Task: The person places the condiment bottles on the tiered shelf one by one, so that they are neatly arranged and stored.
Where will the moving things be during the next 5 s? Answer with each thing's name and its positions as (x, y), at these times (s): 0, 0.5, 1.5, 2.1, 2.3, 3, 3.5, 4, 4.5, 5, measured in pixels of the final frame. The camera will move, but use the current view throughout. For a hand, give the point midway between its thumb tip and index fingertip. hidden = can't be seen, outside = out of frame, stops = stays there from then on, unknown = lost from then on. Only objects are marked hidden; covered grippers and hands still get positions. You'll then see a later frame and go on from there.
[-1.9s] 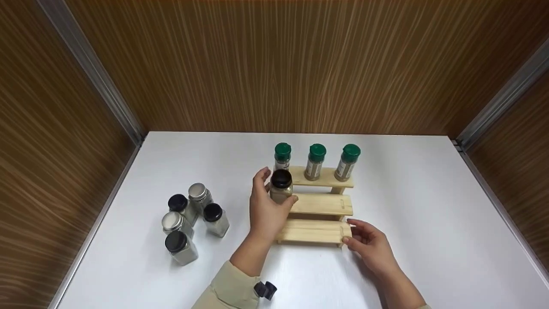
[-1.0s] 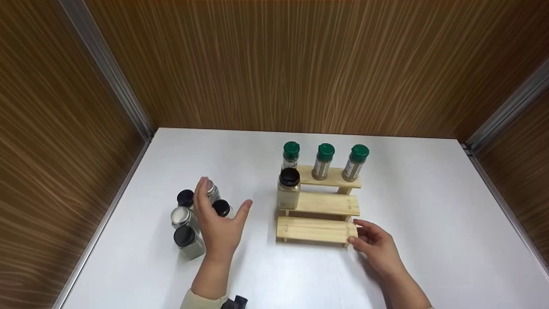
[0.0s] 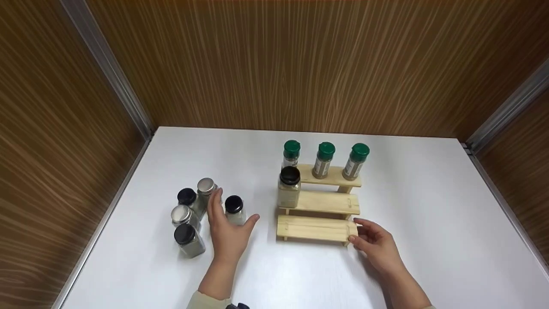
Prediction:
black-capped jar of white seasoning: (235, 210) (234, 210) (249, 214) (273, 210) (288, 207) (323, 200) (328, 194) (324, 190) stops
left hand: (245, 200) (245, 200) (258, 206) (284, 201) (298, 196) (334, 193) (338, 187) (334, 183) (333, 180) (339, 178)

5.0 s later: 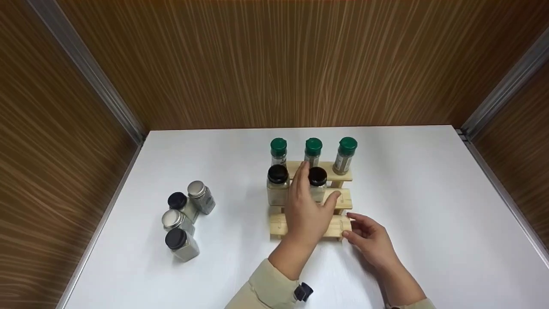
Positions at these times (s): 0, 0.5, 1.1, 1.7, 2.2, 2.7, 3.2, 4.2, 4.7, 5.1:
black-capped jar of brownish seasoning: (182, 245) (182, 245) (182, 245) (182, 245) (182, 245) (188, 243) (205, 238) (241, 226) (270, 211) (294, 200)
left hand: (328, 173) (307, 179) (238, 181) (193, 203) (191, 221) (198, 228) (213, 227) (251, 215) (280, 200) (307, 194)

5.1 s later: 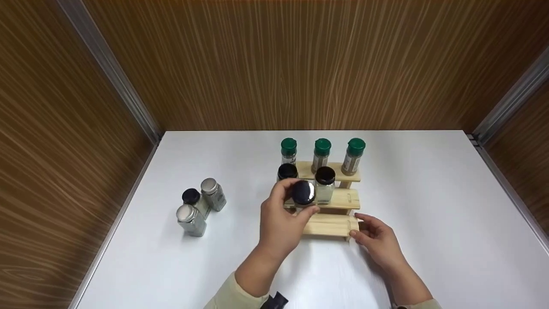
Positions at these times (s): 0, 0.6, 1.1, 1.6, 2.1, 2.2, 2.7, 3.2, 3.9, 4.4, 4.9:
black-capped jar of brownish seasoning: (303, 197) (344, 193) (358, 194) (362, 193) (362, 189) (362, 187) (362, 186) (358, 189) stops
left hand: (315, 192) (355, 188) (366, 187) (369, 187) (369, 182) (369, 182) (370, 179) (371, 184) (266, 184) (207, 201) (196, 208)

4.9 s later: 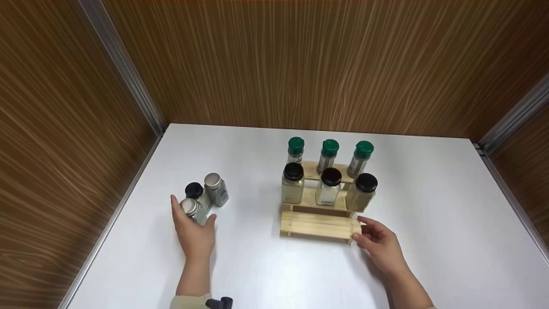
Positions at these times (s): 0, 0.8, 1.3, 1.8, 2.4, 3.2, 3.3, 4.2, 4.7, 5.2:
silver-capped glass shaker: (193, 211) (195, 214) (197, 214) (211, 204) (241, 198) (270, 202) (273, 203) (286, 208) stops
left hand: (198, 203) (203, 207) (204, 207) (219, 196) (249, 191) (281, 196) (284, 197) (297, 203) (291, 202) (293, 204)

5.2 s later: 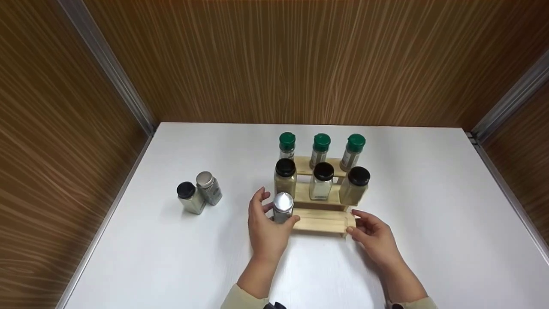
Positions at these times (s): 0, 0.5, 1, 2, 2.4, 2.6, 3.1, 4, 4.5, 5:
black-capped jar of pale seasoning: (191, 197) (191, 197) (191, 197) (191, 197) (187, 195) (187, 195) (189, 196) (193, 197) (207, 194) (222, 195)
left hand: (286, 200) (293, 204) (280, 199) (191, 190) (192, 189) (195, 190) (197, 190) (200, 189) (212, 186) (228, 185)

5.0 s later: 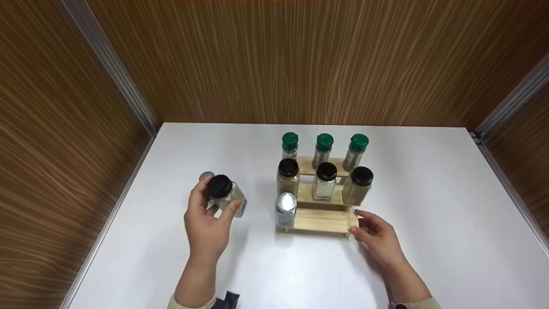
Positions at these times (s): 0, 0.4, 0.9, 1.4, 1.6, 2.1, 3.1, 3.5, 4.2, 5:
black-capped jar of pale seasoning: (226, 195) (246, 196) (269, 192) (302, 200) (308, 203) (329, 216) (324, 215) stops
left hand: (230, 186) (250, 186) (274, 184) (309, 192) (319, 196) (341, 209) (334, 210) (333, 207) (339, 201) (260, 182)

